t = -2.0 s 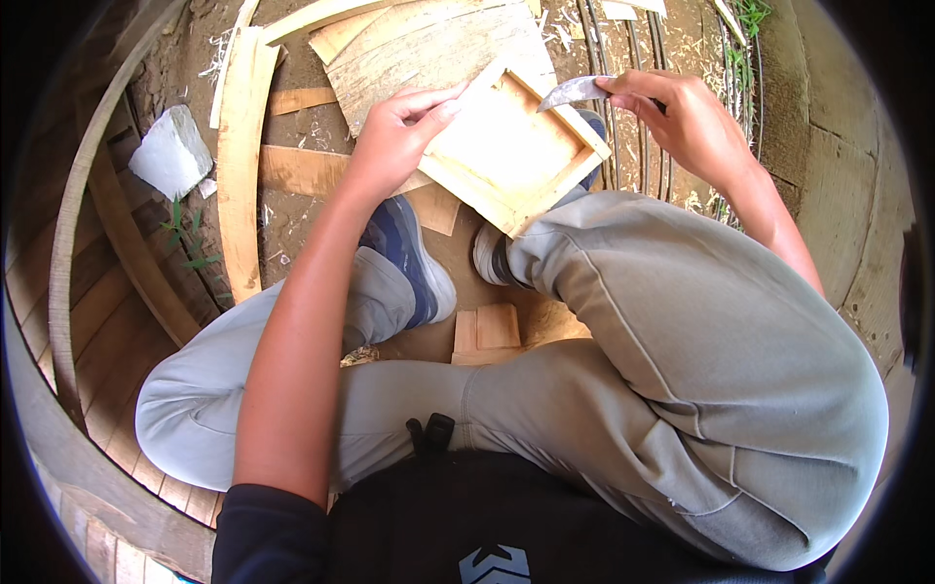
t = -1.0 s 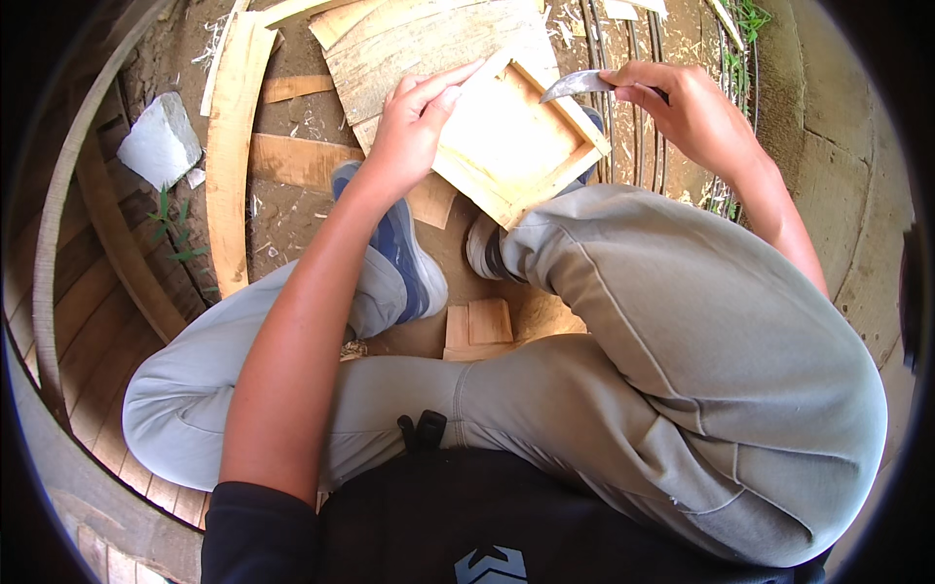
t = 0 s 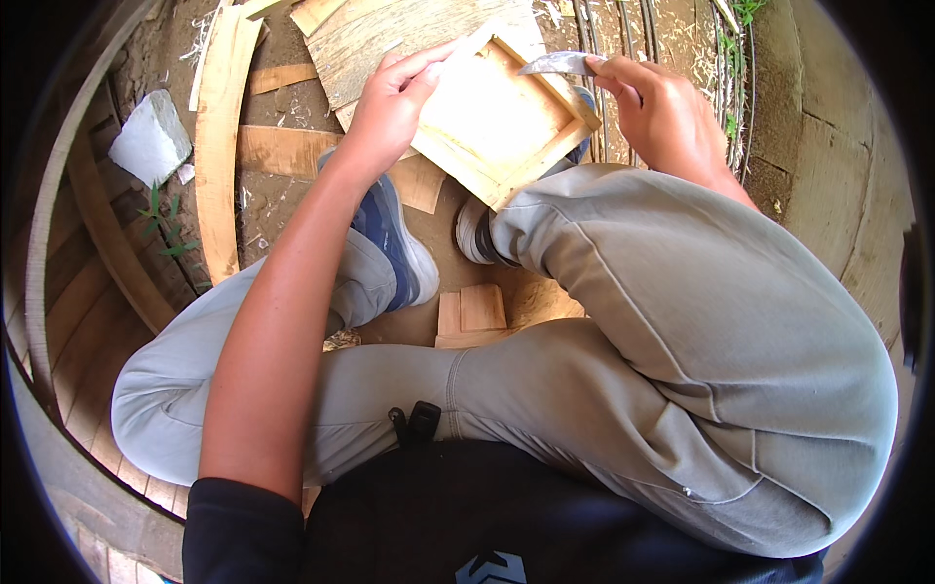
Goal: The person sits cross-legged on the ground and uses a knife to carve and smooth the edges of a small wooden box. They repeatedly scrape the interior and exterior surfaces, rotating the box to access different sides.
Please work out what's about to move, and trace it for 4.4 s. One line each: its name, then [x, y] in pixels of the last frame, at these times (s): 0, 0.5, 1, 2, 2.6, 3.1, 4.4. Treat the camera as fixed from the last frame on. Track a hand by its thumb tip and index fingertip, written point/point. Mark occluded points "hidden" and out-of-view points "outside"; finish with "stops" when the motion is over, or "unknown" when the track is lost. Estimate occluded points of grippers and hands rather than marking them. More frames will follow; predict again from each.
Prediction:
right hand: [614, 83]/[596, 67] [608, 70]/[594, 59] [598, 46]/[584, 37] [598, 52]/[584, 41] [598, 73]/[579, 54] [615, 48]/[594, 44] [608, 53]/[598, 51]

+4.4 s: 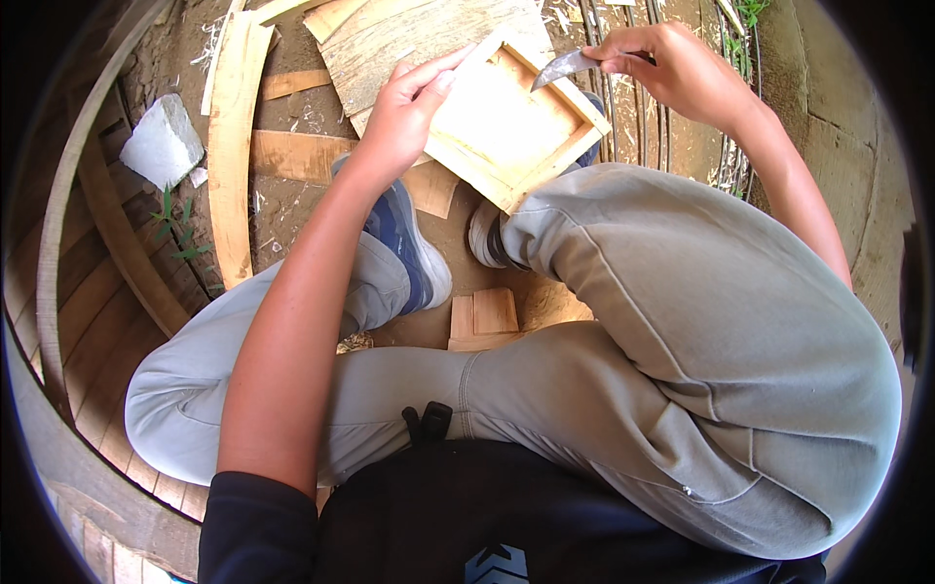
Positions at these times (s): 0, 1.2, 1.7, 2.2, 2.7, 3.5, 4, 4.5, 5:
right hand: [616, 59]/[606, 57] [612, 67]/[599, 60] [612, 81]/[597, 65] [593, 73]/[578, 60] [608, 69]/[596, 57] [626, 66]/[621, 66] [599, 67]/[594, 67] [617, 66]/[618, 65] [625, 60]/[602, 60]

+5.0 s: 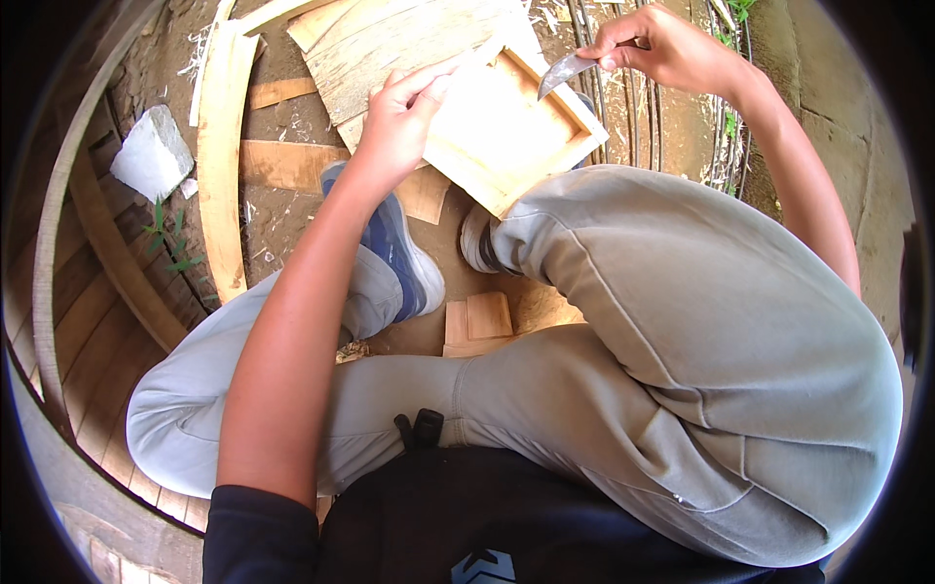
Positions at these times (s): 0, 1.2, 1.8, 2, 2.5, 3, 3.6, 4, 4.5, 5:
small square wooden box: [507, 127] [509, 127] [509, 128] [509, 127] [506, 129] [504, 128] [497, 125] [486, 128] stops
knife with curved steel blade: [574, 64] [577, 65] [573, 67] [572, 67] [568, 68] [517, 94] [571, 71] [569, 77] [567, 81] [564, 83]
left hand: [444, 79]/[451, 67] [446, 83]/[457, 63] [446, 77]/[450, 64] [446, 75]/[451, 62] [441, 77]/[446, 62] [445, 77]/[452, 62] [471, 165]/[410, 163] [449, 165]/[405, 150] [463, 159]/[421, 165] [471, 165]/[414, 147]
right hand: [617, 61]/[594, 62] [605, 64]/[609, 65] [630, 66]/[607, 70] [629, 65]/[606, 69] [614, 61]/[597, 65] [565, 86]/[546, 80] [600, 69]/[592, 65] [602, 72]/[594, 71] [607, 77]/[593, 77] [611, 87]/[593, 79]

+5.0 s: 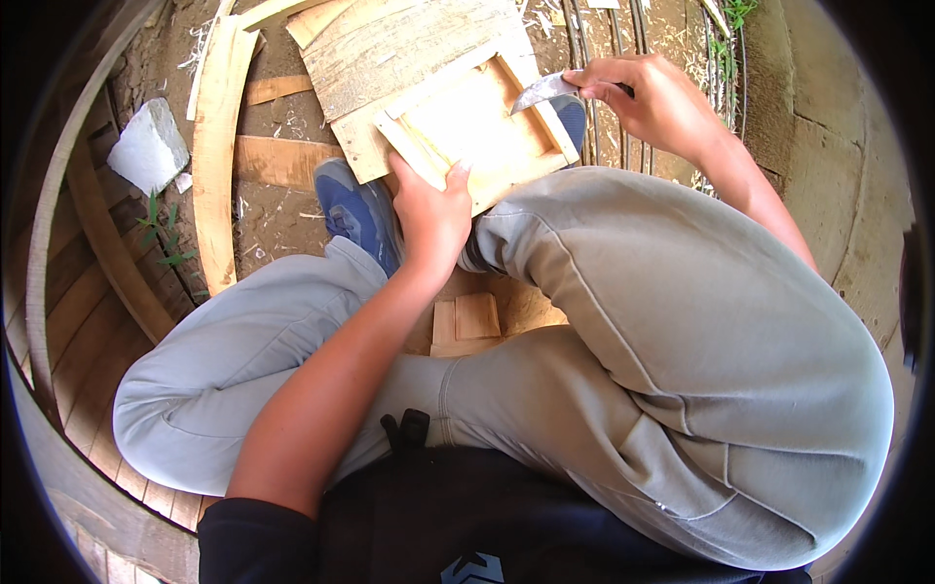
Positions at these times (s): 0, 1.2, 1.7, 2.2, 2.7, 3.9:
knife with curved steel blade: [555, 85] [575, 93] [505, 119] [580, 97] [570, 97] [572, 99]
left hand: [462, 165]/[406, 147] [468, 172]/[418, 152] [477, 167]/[425, 143] [470, 172]/[426, 161] [482, 176]/[463, 172] [482, 170]/[468, 165]
right hand: [601, 89]/[584, 81] [614, 91]/[610, 98] [578, 120]/[551, 106] [614, 108]/[609, 106] [603, 109]/[600, 105] [613, 103]/[601, 98]

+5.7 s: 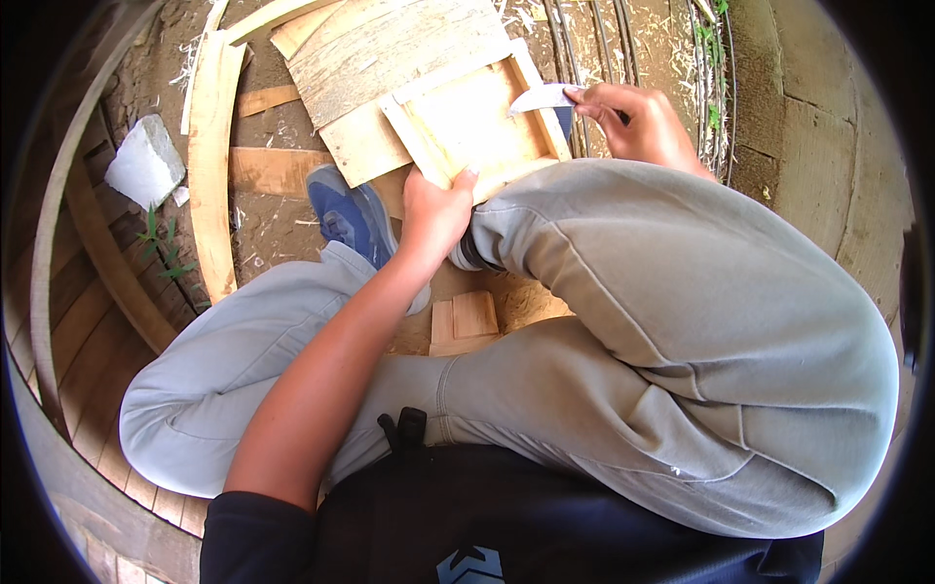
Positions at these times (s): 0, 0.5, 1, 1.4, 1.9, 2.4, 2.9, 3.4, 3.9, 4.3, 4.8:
small square wooden box: [475, 123] [473, 123] [470, 121] [471, 124] [478, 123] [420, 111] [442, 108] [455, 111] [527, 142] [534, 145] [533, 148]
knife with curved steel blade: [554, 95] [561, 99] [536, 91] [574, 92] [585, 63] [601, 57] [584, 20] [572, 44] [537, 116] [534, 179] [524, 179]
left hand: [468, 169]/[458, 165] [468, 170]/[452, 162] [467, 165]/[458, 161] [462, 171]/[446, 173] [461, 96]/[442, 38] [383, 91]/[359, 48] [423, 119]/[386, 132] [381, 137]/[416, 150] [517, 194]/[523, 205] [551, 196]/[543, 202] [551, 199]/[549, 201]
right hand: [588, 108]/[579, 103] [599, 102]/[584, 96] [576, 103]/[563, 94] [601, 99]/[596, 98] [594, 84]/[591, 65] [607, 58]/[614, 59] [595, 47]/[601, 49] [600, 66]/[609, 64] [618, 113]/[584, 93] [594, 155]/[590, 147] [561, 159]/[561, 150]

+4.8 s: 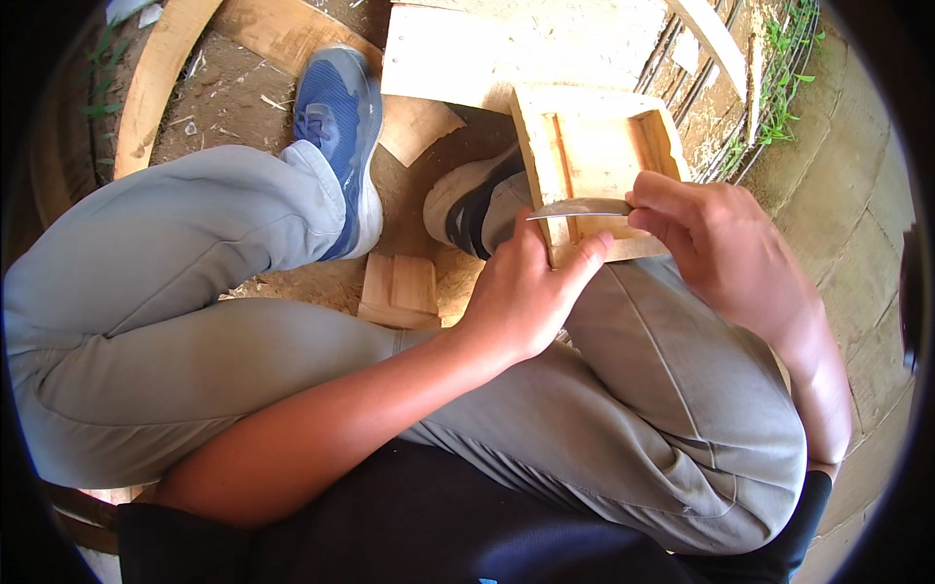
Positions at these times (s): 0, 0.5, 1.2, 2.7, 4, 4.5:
left hand: [603, 236]/[571, 221] [620, 251]/[600, 226] [616, 246]/[565, 217] [618, 246]/[563, 215] [615, 239]/[566, 208] [615, 241]/[560, 216]

